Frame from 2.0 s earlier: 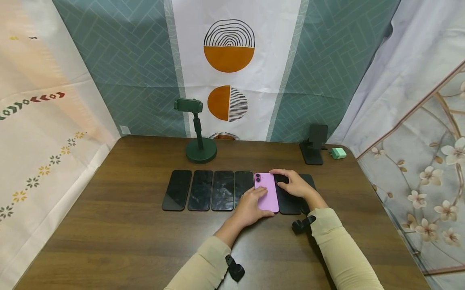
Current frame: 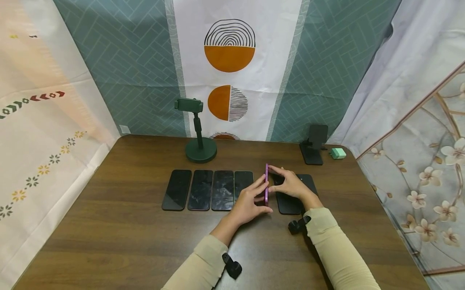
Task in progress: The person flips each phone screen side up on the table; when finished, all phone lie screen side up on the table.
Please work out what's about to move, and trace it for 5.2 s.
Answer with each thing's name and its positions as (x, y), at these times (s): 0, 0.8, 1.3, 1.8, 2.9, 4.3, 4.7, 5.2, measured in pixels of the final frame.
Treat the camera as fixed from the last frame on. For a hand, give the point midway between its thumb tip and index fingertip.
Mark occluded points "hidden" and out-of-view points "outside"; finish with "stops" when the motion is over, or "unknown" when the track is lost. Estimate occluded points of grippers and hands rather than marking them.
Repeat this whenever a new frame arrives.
left hand: (269, 197) (264, 197) (261, 199) (260, 201) (270, 196) (287, 200) (290, 201) (292, 205)
right hand: (266, 178) (265, 179) (265, 179) (265, 181) (279, 172) (286, 181) stops

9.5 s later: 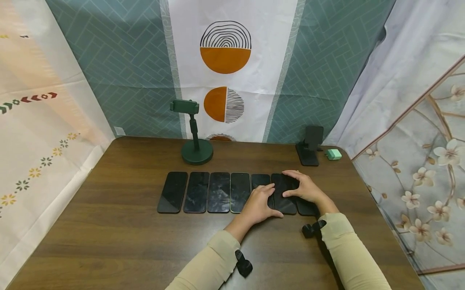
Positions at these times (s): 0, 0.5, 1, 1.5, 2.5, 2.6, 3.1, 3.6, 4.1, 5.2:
black smartphone: (306, 197) (306, 197) (306, 197) (305, 195) (306, 192) (305, 191) (304, 189) stops
left hand: (278, 202) (285, 197) (304, 199) (311, 205) (311, 202) (311, 201) (310, 199) (306, 195) (302, 194) (297, 197)
right hand: (280, 183) (296, 176) (300, 179) (304, 179) (311, 178) (311, 178) (308, 178) (303, 180) stops

